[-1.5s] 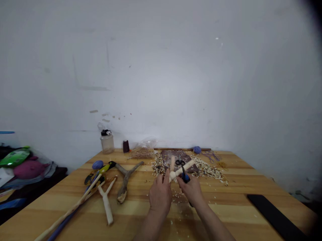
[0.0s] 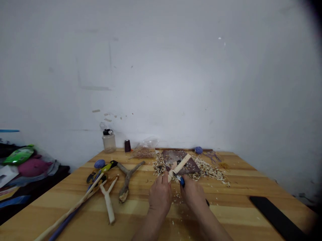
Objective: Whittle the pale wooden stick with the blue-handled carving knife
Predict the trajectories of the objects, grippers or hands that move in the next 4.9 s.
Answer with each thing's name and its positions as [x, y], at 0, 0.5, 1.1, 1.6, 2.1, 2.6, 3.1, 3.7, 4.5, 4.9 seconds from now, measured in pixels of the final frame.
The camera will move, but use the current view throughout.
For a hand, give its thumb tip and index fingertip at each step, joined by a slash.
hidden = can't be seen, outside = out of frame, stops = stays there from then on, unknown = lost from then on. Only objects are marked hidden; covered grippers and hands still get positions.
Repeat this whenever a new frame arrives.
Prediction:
pale carved forked wooden stick: [172, 174] [173, 173] [173, 174] [173, 176] [172, 177] [172, 178] [166, 178] [171, 188] [172, 186] [171, 180]
blue-handled carving knife: [183, 181] [182, 181] [183, 181] [184, 183] [182, 183] [183, 184] [192, 175] [197, 176] [199, 176] [198, 177]
left hand: [167, 182]/[167, 172] [168, 183]/[168, 174] [171, 180]/[171, 173] [171, 179]/[172, 180] [171, 181]/[173, 186] [175, 182]/[173, 185] [164, 173]/[168, 179] [174, 179]/[177, 181] [167, 175]/[181, 189] [172, 183]/[172, 174]
right hand: [184, 183]/[183, 183] [181, 181]/[180, 182] [182, 181]/[179, 178] [186, 183]/[184, 180] [185, 182]/[183, 181] [185, 186]/[182, 181] [189, 173]/[187, 166] [189, 170]/[189, 172] [192, 168]/[192, 170] [191, 170]/[191, 169]

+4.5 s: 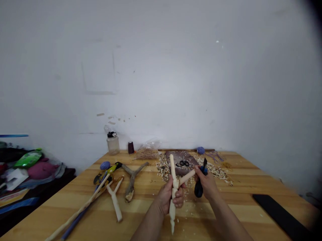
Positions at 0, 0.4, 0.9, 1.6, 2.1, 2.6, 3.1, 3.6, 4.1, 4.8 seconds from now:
pale carved forked wooden stick: [176, 185] [175, 179] [167, 176] [166, 176] [169, 174] [166, 180] [165, 182] [171, 185] [171, 186] [177, 170]
blue-handled carving knife: [202, 175] [201, 177] [195, 174] [189, 175] [182, 175] [188, 175] [193, 177] [199, 174] [198, 175] [208, 171]
left hand: [171, 175]/[185, 188] [176, 182]/[176, 173] [162, 169]/[165, 166] [165, 171]/[170, 173] [170, 175]/[170, 175] [163, 169]/[171, 179] [162, 171]/[170, 175] [174, 176]/[174, 179] [169, 173]/[177, 185] [177, 182]/[173, 182]
right hand: [195, 168]/[195, 169] [194, 170]/[194, 169] [188, 172]/[187, 171] [184, 175]/[184, 175] [183, 177]/[180, 175] [183, 177]/[184, 180] [188, 171]/[186, 175] [190, 171]/[193, 173] [191, 171]/[193, 172] [201, 166]/[202, 169]

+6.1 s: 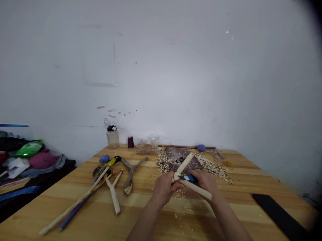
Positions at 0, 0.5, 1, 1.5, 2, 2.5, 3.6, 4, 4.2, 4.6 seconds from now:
pale carved forked wooden stick: [177, 177] [174, 174] [169, 173] [170, 173] [175, 174] [183, 177] [176, 165] [176, 166] [176, 166] [178, 168]
blue-handled carving knife: [190, 178] [216, 166] [184, 176] [187, 175] [186, 178] [192, 177] [186, 174] [186, 175] stops
left hand: [183, 185]/[178, 180] [178, 178]/[174, 178] [175, 173]/[172, 174] [168, 168]/[173, 172] [173, 173]/[170, 170] [182, 190]/[180, 194] [175, 176]/[177, 179] [175, 176]/[177, 180] [175, 175]/[176, 182] [179, 178]/[176, 183]
right hand: [190, 181]/[187, 176] [208, 164]/[208, 164] [187, 180]/[184, 174] [182, 172]/[181, 171] [185, 182]/[180, 172] [197, 177]/[186, 171] [183, 176]/[183, 178] stops

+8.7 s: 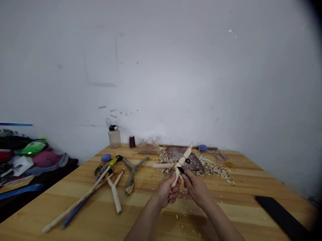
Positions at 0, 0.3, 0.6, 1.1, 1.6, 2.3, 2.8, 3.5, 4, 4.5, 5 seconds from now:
blue-handled carving knife: [184, 174] [184, 174] [184, 173] [184, 173] [185, 176] [194, 181] [186, 175] [184, 175] [184, 177] [184, 176] [186, 173]
left hand: [175, 172]/[179, 182] [176, 172]/[179, 181] [175, 172]/[179, 181] [178, 172]/[179, 182] [180, 178]/[179, 185] [177, 173]/[179, 183] [175, 172]/[179, 183] [179, 174]/[179, 185] [181, 179]/[180, 187] [179, 179]/[177, 181] [178, 174]/[181, 179]
right hand: [183, 176]/[180, 176] [183, 176]/[180, 177] [184, 175]/[180, 177] [183, 175]/[180, 174] [184, 177]/[181, 178] [189, 172]/[188, 178] [184, 176]/[181, 178] [184, 176]/[183, 179] [184, 178]/[182, 180] [184, 178]/[182, 179] [186, 176]/[185, 181]

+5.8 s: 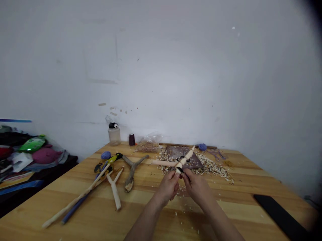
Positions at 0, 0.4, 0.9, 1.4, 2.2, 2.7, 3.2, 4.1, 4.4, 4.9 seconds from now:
blue-handled carving knife: [184, 173] [183, 172] [185, 173] [184, 173] [185, 176] [185, 176] [189, 172] [187, 178] [187, 180] [187, 181]
left hand: [180, 172]/[180, 178] [179, 170]/[181, 177] [179, 171]/[181, 178] [179, 170]/[181, 177] [179, 179]/[180, 180] [179, 179]/[177, 179] [180, 175]/[178, 180] [179, 175]/[177, 177] [178, 178]/[176, 178] [180, 179]/[177, 180]
right hand: [184, 175]/[183, 178] [183, 174]/[181, 177] [184, 174]/[182, 176] [184, 175]/[182, 176] [186, 177]/[184, 177] [185, 176]/[183, 178] [187, 173]/[185, 173] [188, 179]/[181, 172] [187, 179]/[182, 176] [188, 180]/[184, 177]

